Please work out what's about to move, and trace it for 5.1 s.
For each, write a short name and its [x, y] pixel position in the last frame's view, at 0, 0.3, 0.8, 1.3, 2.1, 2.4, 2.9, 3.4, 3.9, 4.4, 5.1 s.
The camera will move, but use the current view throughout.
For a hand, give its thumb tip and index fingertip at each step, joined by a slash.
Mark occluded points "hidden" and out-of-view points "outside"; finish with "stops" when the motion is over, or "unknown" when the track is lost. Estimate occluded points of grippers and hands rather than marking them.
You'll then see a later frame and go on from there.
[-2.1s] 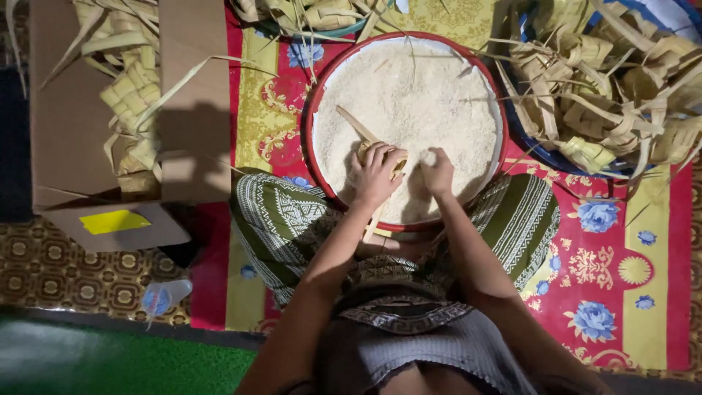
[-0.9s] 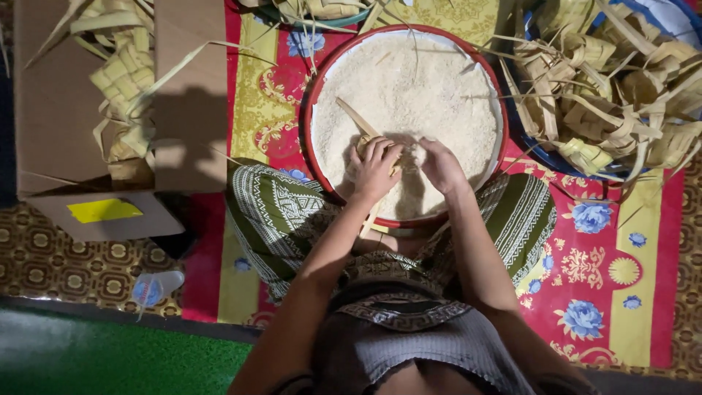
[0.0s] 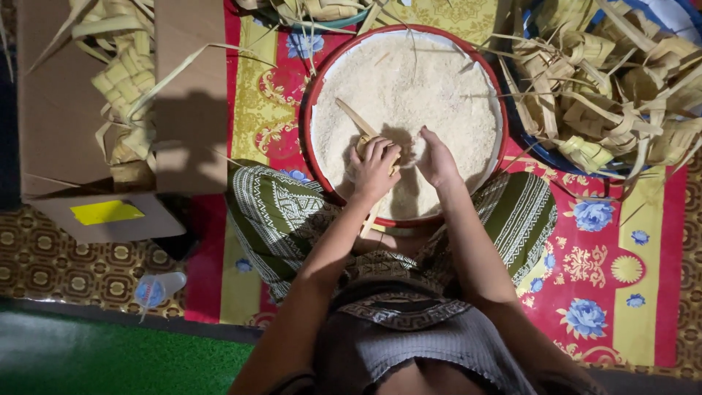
right hand: [423, 127]/[413, 131] [416, 179]/[429, 153] [411, 146]/[410, 143] [424, 165]/[426, 147] [417, 188]/[431, 169] [411, 154]/[411, 150] [408, 148]/[413, 126] [412, 149]/[420, 139] [435, 126]/[428, 143] [441, 130]/[438, 136] [432, 140]/[424, 146]

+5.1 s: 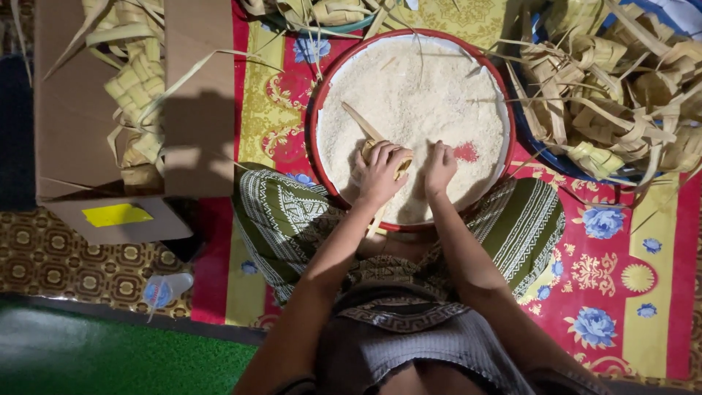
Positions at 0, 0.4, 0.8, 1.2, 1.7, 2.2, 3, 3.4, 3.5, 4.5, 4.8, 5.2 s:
right hand: [438, 143]/[430, 150] [447, 136]/[439, 145] [443, 128]/[439, 144] [440, 125]/[435, 139] [410, 169]/[428, 149] [426, 128]/[438, 110] [416, 130]/[413, 131] [443, 141]/[441, 138] [439, 142]/[438, 141] [417, 156]/[430, 142] [433, 140]/[432, 148] [439, 127]/[432, 131]

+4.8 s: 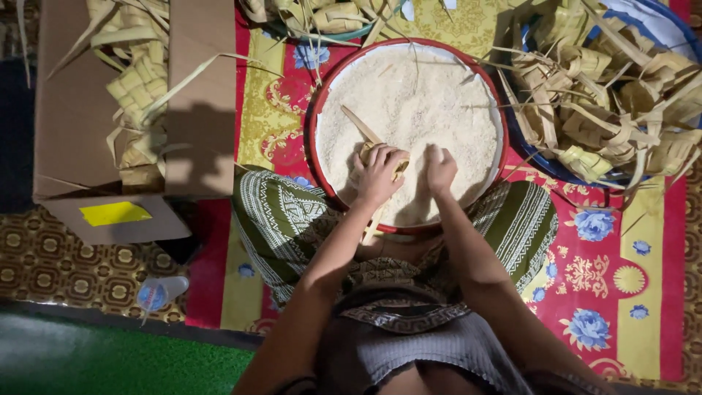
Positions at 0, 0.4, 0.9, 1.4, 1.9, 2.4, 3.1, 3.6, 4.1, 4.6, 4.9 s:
right hand: [427, 145]/[426, 153] [433, 132]/[426, 136] [446, 139]/[435, 146] [423, 140]/[425, 135] [436, 140]/[430, 145] [411, 153]/[422, 134] [426, 131]/[421, 141] [420, 153]/[425, 156] [420, 131]/[418, 132] [409, 184]/[412, 147] [427, 140]/[441, 150]

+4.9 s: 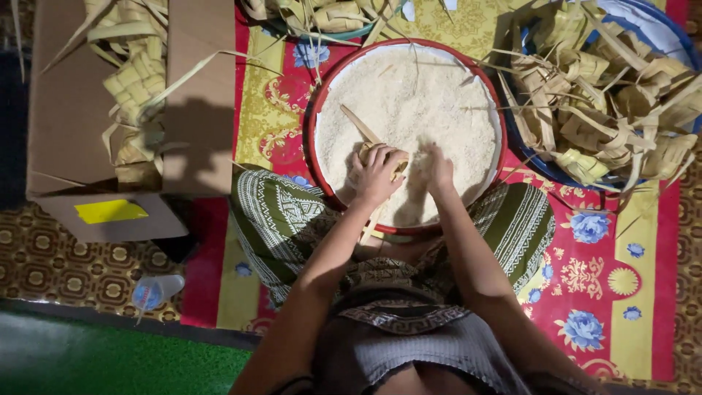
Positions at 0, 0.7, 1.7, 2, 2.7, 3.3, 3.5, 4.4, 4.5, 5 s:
right hand: [426, 140]/[440, 151] [415, 168]/[424, 158] [428, 124]/[424, 121] [407, 150]/[419, 138] [426, 126]/[417, 132] [408, 155]/[414, 162] [420, 138]/[417, 143] [429, 130]/[426, 127] [422, 127]/[415, 134] [401, 179]/[417, 158]

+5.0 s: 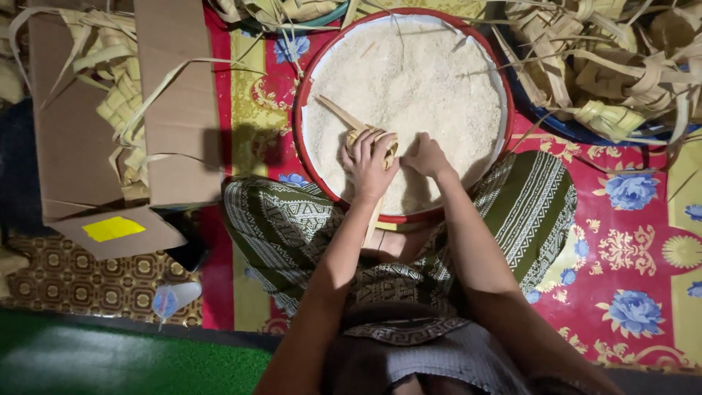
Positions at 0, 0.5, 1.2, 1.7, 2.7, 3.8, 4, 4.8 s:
right hand: [402, 163]/[417, 138] [400, 114]/[394, 119] [407, 127]/[401, 125] [398, 192]/[412, 166] [404, 134]/[416, 118] [419, 116]/[417, 122] [406, 119]/[400, 116] [404, 123]/[403, 125]

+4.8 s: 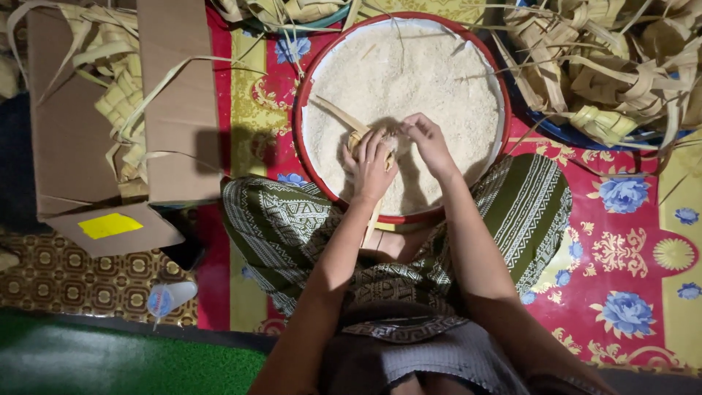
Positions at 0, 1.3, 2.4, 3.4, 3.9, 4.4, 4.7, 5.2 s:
left hand: [392, 159]/[388, 147] [396, 156]/[399, 143] [397, 165]/[396, 140] [388, 149]/[380, 122] [392, 156]/[389, 137] [389, 149]/[383, 124] [392, 151]/[386, 126] [385, 146]/[376, 117]
right hand: [401, 125]/[400, 127] [405, 137]/[415, 131] [418, 118]/[414, 116] [415, 132]/[416, 137] [416, 128]/[425, 121] [397, 133]/[400, 130] [432, 117]/[425, 123] [430, 110]/[423, 116]

